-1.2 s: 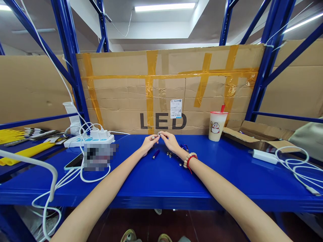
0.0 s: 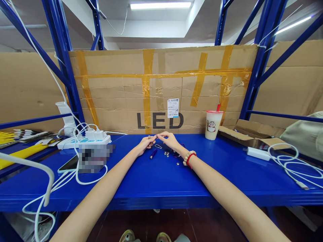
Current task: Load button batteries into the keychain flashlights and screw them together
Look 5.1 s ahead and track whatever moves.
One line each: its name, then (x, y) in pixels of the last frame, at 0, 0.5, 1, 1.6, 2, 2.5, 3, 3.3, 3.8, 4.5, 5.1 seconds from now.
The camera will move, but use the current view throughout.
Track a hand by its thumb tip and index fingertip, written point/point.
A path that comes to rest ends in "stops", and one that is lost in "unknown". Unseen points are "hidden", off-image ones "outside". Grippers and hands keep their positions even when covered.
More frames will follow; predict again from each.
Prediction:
silver flashlight body: (153, 138) (154, 139) (153, 138) (155, 138) (157, 138) (158, 140) (160, 141) (159, 140) (155, 137) (157, 140) (158, 141)
left hand: (157, 136)/(157, 140) (157, 135)/(158, 141) (156, 136)/(155, 142) (158, 138)/(158, 140) (159, 139)/(161, 139) (159, 141)/(161, 138) (160, 143)/(163, 140) (160, 142)/(162, 140) (157, 138)/(157, 138) (159, 140)/(160, 142) (160, 142)/(161, 144)
right hand: (158, 135)/(157, 136) (159, 135)/(159, 135) (159, 135)/(159, 136) (159, 135)/(158, 136) (160, 136)/(160, 138) (160, 139)/(161, 142) (162, 140)/(162, 143) (160, 139)/(162, 143) (157, 137)/(156, 137) (159, 139)/(160, 139) (159, 141)/(161, 140)

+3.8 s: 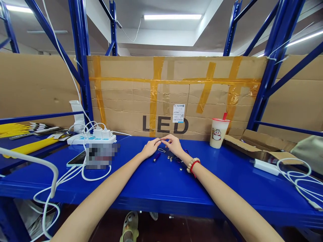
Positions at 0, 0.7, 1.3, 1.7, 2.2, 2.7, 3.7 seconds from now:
left hand: (162, 141)/(162, 142) (164, 143)/(164, 146) (165, 145)/(165, 147) (165, 143)/(164, 145) (164, 142)/(165, 144) (163, 141)/(163, 143) (163, 142)/(162, 145)
right hand: (161, 140)/(161, 140) (164, 142)/(164, 142) (163, 144)/(166, 144) (164, 141)/(166, 143) (164, 142)/(165, 144) (163, 140)/(164, 141) (162, 143)/(163, 141)

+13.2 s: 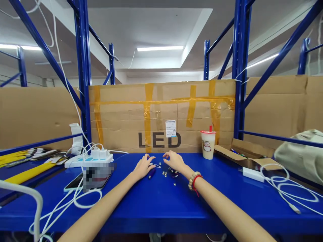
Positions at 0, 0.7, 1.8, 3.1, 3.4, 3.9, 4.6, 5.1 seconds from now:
silver flashlight body: (148, 166) (150, 164) (145, 165) (147, 161) (146, 159) (147, 161) stops
left hand: (155, 165)/(156, 159) (152, 164)/(151, 165) (148, 158)/(147, 159) (152, 159)/(152, 160) (150, 160)/(151, 156) (152, 161)/(152, 158) (150, 160)/(149, 158) (152, 161)/(152, 160)
right hand: (164, 159)/(165, 158) (162, 163)/(163, 162) (157, 164)/(156, 163) (155, 163)/(157, 165) (155, 163)/(157, 165) (155, 165)/(156, 166) (154, 169)/(151, 170) (155, 164)/(156, 166)

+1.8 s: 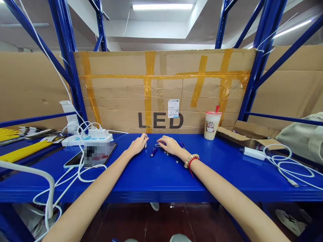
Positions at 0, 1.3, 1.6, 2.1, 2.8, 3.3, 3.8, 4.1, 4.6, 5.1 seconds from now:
purple flashlight body: (153, 153) (153, 153) (153, 153) (153, 153) (153, 153) (153, 153) (153, 153) (153, 153) (153, 153) (159, 148)
right hand: (158, 143)/(157, 142) (156, 143)/(158, 145) (156, 143)/(158, 144) (156, 144)/(157, 145) (155, 148)/(152, 149) (156, 143)/(157, 146) stops

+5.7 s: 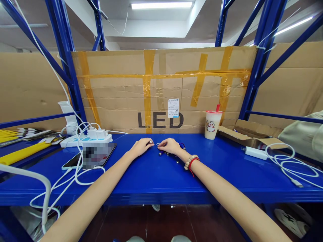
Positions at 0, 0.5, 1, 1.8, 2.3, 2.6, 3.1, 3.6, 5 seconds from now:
right hand: (158, 147)/(160, 147) (158, 145)/(159, 145) (154, 141)/(154, 140) (164, 138)/(164, 138) (161, 143)/(161, 143) stops

